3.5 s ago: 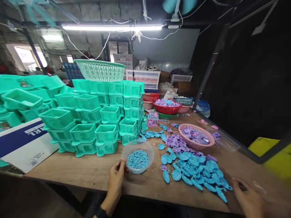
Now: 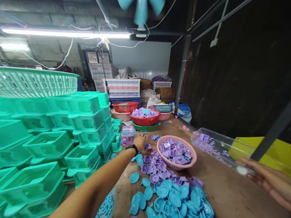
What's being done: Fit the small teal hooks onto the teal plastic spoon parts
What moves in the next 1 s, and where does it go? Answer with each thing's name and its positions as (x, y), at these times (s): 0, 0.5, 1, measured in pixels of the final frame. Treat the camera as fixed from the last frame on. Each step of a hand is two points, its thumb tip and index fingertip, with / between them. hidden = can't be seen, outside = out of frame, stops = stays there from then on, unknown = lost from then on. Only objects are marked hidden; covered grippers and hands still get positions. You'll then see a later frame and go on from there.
clear plastic tray with purple parts: (219, 148) (227, 151) (241, 144)
left hand: (145, 144)/(146, 141) (149, 139)/(152, 138) (203, 161)/(207, 162)
right hand: (245, 164)/(243, 160) (253, 167)/(252, 164) (264, 152)/(269, 150)

